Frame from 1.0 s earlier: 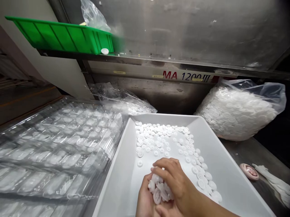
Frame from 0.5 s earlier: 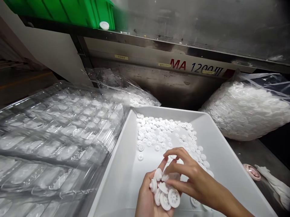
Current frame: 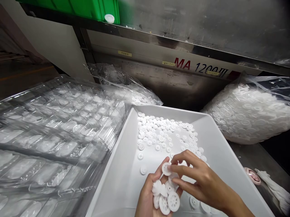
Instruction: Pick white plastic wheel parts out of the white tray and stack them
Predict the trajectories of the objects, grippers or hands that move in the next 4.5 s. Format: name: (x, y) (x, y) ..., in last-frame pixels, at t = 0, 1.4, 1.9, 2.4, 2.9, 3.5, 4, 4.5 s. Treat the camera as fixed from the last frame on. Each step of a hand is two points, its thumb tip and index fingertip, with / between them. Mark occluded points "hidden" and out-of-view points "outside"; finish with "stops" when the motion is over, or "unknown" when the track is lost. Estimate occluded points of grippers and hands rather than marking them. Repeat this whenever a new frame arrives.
handful of white plastic wheels: (165, 190) (168, 188) (168, 186) (166, 186) (168, 185) (169, 184) (160, 181) (162, 183)
left hand: (163, 170)/(163, 162) (165, 177)/(167, 156) (159, 170)/(166, 157) (158, 172)/(166, 157) (161, 172)/(169, 156) (159, 171)/(169, 156) (153, 168)/(159, 153) (155, 169)/(162, 155)
right hand: (176, 181)/(169, 172) (175, 185)/(171, 164) (179, 177)/(176, 167) (185, 186)/(181, 167) (182, 188)/(176, 169) (185, 185)/(179, 168) (176, 200)/(170, 184) (180, 184)/(174, 169)

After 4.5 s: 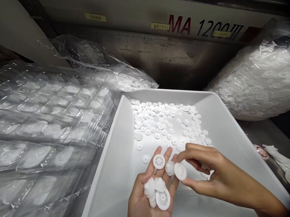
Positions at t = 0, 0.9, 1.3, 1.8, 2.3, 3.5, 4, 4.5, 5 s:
handful of white plastic wheels: (160, 183) (166, 183) (162, 181) (160, 180) (160, 179) (160, 182) (163, 178) (162, 177) (162, 176)
right hand: (183, 181)/(175, 166) (179, 168)/(174, 160) (178, 189)/(172, 177) (173, 172)/(174, 180) (176, 167)/(176, 168) (172, 189)/(164, 188) (174, 152)/(170, 154) (176, 150)/(175, 151) (196, 141)/(188, 144)

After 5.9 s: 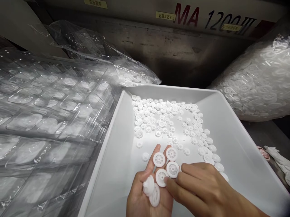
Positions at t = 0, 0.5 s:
right hand: (183, 185)/(182, 201) (182, 185)/(169, 194)

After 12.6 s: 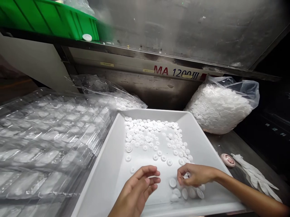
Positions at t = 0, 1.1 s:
small bunch of white plastic wheels: (186, 177) (149, 188)
right hand: (182, 190)/(180, 187) (153, 198)/(142, 189)

